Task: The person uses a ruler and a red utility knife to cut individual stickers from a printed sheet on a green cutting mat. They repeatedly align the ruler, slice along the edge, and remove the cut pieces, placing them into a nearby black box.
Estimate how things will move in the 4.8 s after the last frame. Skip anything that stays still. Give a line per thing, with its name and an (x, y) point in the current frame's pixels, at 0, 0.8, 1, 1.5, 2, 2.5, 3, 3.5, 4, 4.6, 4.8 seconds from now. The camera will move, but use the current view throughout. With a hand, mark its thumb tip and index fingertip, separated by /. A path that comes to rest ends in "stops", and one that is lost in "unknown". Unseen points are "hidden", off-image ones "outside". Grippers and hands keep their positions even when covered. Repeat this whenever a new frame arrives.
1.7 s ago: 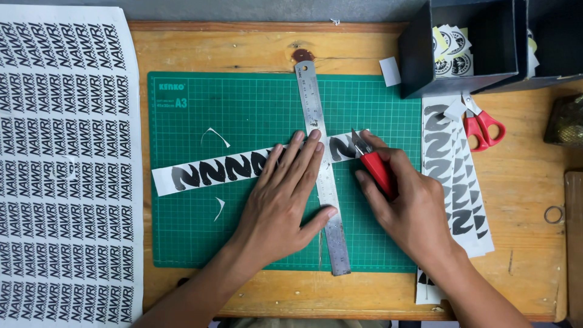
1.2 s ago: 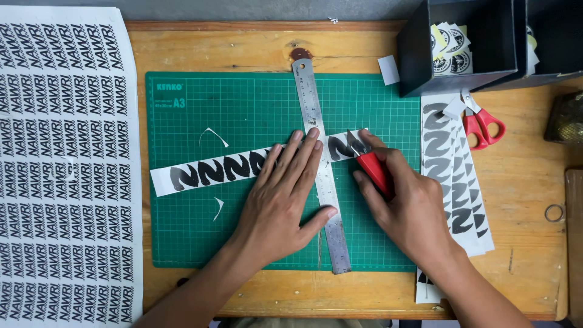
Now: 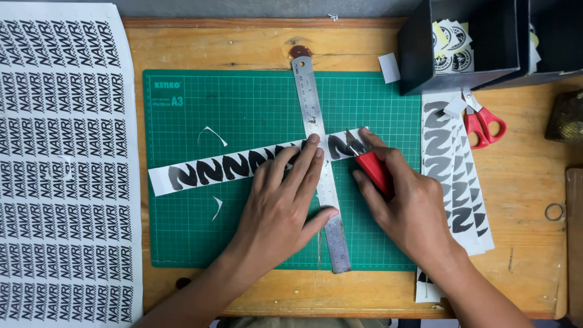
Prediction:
red utility knife: (369, 166) (414, 136) (415, 134) (415, 134) (415, 133) (414, 133) (415, 133) (414, 133) (414, 133) (408, 141) (365, 163)
right hand: (359, 177)/(370, 156) (384, 147)/(388, 139) (387, 144)/(389, 137) (386, 145)/(388, 137) (386, 145)/(388, 137) (384, 145)/(387, 137) (385, 144)/(387, 137) (385, 145)/(387, 137) (385, 145)/(388, 137) (382, 160)/(379, 136) (362, 188)/(364, 137)

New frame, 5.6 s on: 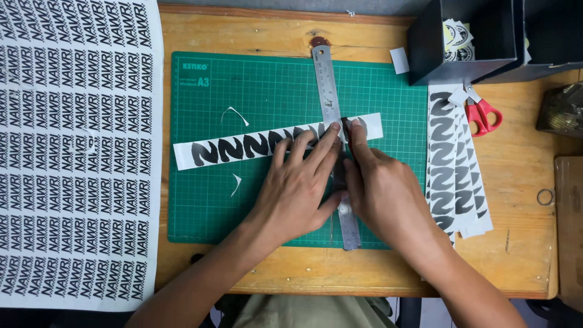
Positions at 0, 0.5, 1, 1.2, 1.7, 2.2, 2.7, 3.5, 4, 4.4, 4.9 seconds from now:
steel ruler: (336, 149) (336, 148) (335, 150) (334, 156) (337, 157) (348, 151) (356, 151) stops
red utility knife: (351, 146) (350, 157) (412, 161) (416, 117) (392, 131) (388, 143) (383, 150) (379, 151) (386, 145) (363, 157) (374, 147)
long strip of black N stickers: (277, 142) (277, 142) (277, 142) (277, 142) (259, 145) (260, 145) (261, 145) (258, 145) (257, 139) (245, 147) (240, 147)
single N sticker piece: hidden hidden (380, 156) (380, 156) (381, 157) (381, 156) (379, 156) (375, 156) (367, 144) (355, 138) (355, 159)
left hand: (342, 194)/(337, 140) (342, 190)/(338, 139) (347, 192)/(336, 142) (347, 199)/(335, 146) (343, 192)/(338, 149) (352, 188)/(339, 136) (356, 186)/(353, 139) (356, 188)/(351, 150) (355, 190)/(350, 144) (350, 187)/(336, 154) (345, 177)/(339, 143)
right hand: (348, 163)/(351, 123) (348, 183)/(355, 138) (404, 186)/(419, 134) (400, 147)/(411, 125) (375, 152)/(390, 129) (377, 162)/(385, 135) (376, 161)/(382, 136) (364, 161)/(373, 132) (365, 158)/(379, 130) (354, 161)/(367, 121) (360, 165)/(369, 122)

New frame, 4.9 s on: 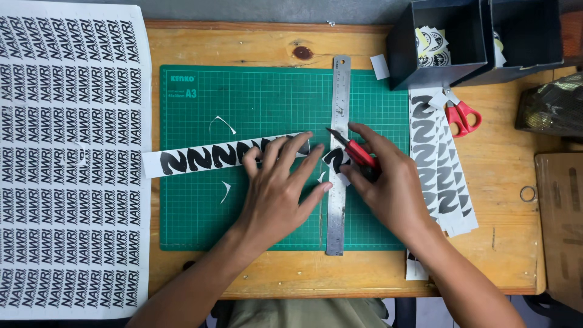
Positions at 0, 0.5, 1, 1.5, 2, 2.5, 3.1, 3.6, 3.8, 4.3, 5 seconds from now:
steel ruler: (338, 155) (338, 155) (338, 155) (338, 155) (338, 155) (338, 155) (338, 155) (336, 157) (345, 155) (345, 146) (380, 143)
red utility knife: (356, 151) (358, 164) (367, 157) (364, 156) (368, 148) (370, 147) (356, 169) (344, 157) (350, 155) (342, 145) (407, 149)
single N sticker piece: (338, 163) (326, 176) (328, 170) (322, 170) (311, 158) (319, 157) (329, 175) (301, 160) (299, 161) (302, 176) (319, 175)
left hand: (329, 181)/(322, 149) (320, 166)/(314, 172) (314, 163)/(309, 171) (303, 167)/(314, 162) (302, 160)/(311, 155) (314, 163)/(319, 153) (313, 162)/(319, 139) (274, 146)/(281, 136) (272, 147)/(280, 140) (278, 159)/(291, 157) (306, 175)/(317, 170)
right hand: (344, 169)/(350, 127) (336, 184)/(338, 179) (338, 170)/(343, 167) (336, 164)/(343, 167) (352, 154)/(359, 156) (350, 155)/(357, 151) (340, 185)/(354, 190) (328, 187)/(352, 176) (348, 189)/(363, 176) (359, 175)/(361, 169) (391, 175)/(396, 166)

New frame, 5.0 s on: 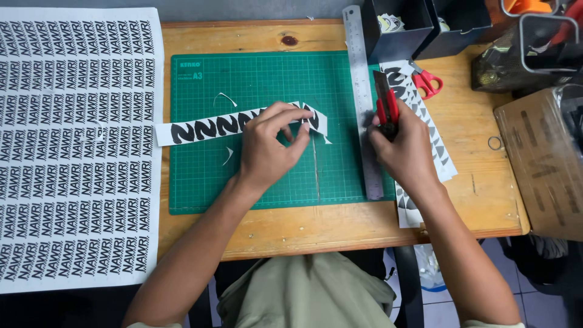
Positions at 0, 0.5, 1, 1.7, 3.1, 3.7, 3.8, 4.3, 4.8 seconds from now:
steel ruler: (363, 105) (339, 106) (371, 105) (363, 121) (349, 108) (347, 103) (346, 106) (331, 116) (335, 124)
red utility knife: (386, 105) (374, 94) (389, 93) (368, 112) (378, 107) (368, 103) (374, 97) (357, 99) (360, 102)
single N sticker piece: (314, 120) (316, 130) (347, 129) (338, 134) (328, 126) (328, 120) (330, 114) (344, 116) (346, 120)
left hand: (303, 124)/(313, 116) (299, 120)/(310, 104) (331, 144)/(338, 128) (328, 146)/(330, 141) (332, 129)/(317, 121) (345, 152)/(309, 91) (343, 152)/(313, 89) (329, 163)/(333, 129) (337, 166)/(343, 121)
right hand: (376, 131)/(379, 121) (344, 116)/(359, 110) (374, 114)/(379, 110) (371, 136)/(373, 131) (346, 125)/(361, 125) (346, 118)/(356, 112) (350, 109)/(362, 106) (352, 125)/(358, 110) (354, 126)/(359, 112)

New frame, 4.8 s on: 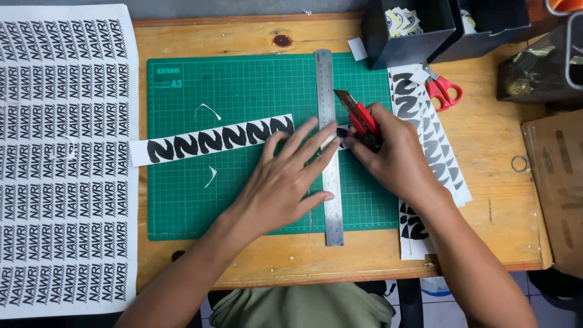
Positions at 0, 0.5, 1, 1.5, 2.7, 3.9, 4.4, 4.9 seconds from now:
red utility knife: (360, 118) (363, 120) (379, 113) (379, 117) (370, 119) stops
left hand: (330, 194)/(337, 144) (339, 206)/(333, 138) (341, 204)/(334, 131) (344, 208)/(335, 130) (346, 212)/(335, 130) (347, 200)/(335, 130) stops
right hand: (353, 144)/(358, 130) (350, 142)/(361, 135) (359, 137)/(372, 125) (359, 134)/(374, 130) (351, 140)/(377, 135) (356, 141)/(373, 135) stops

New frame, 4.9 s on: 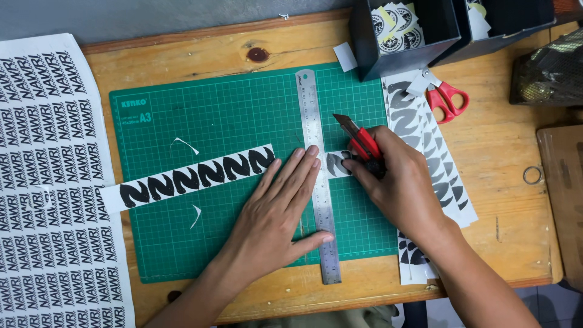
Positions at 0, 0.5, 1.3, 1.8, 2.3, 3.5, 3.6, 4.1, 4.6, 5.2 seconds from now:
red utility knife: (362, 142) (365, 141) (380, 132) (381, 132) (381, 131) (380, 133) (380, 133) (370, 139) (370, 139) (361, 148)
right hand: (348, 164)/(368, 159) (348, 163)/(362, 155) (356, 152)/(367, 146) (357, 150)/(368, 147) (357, 149)/(368, 147) (356, 150)/(367, 147) (356, 151)/(366, 147) (354, 156)/(362, 151) (355, 156)/(363, 152) (357, 159)/(368, 162)

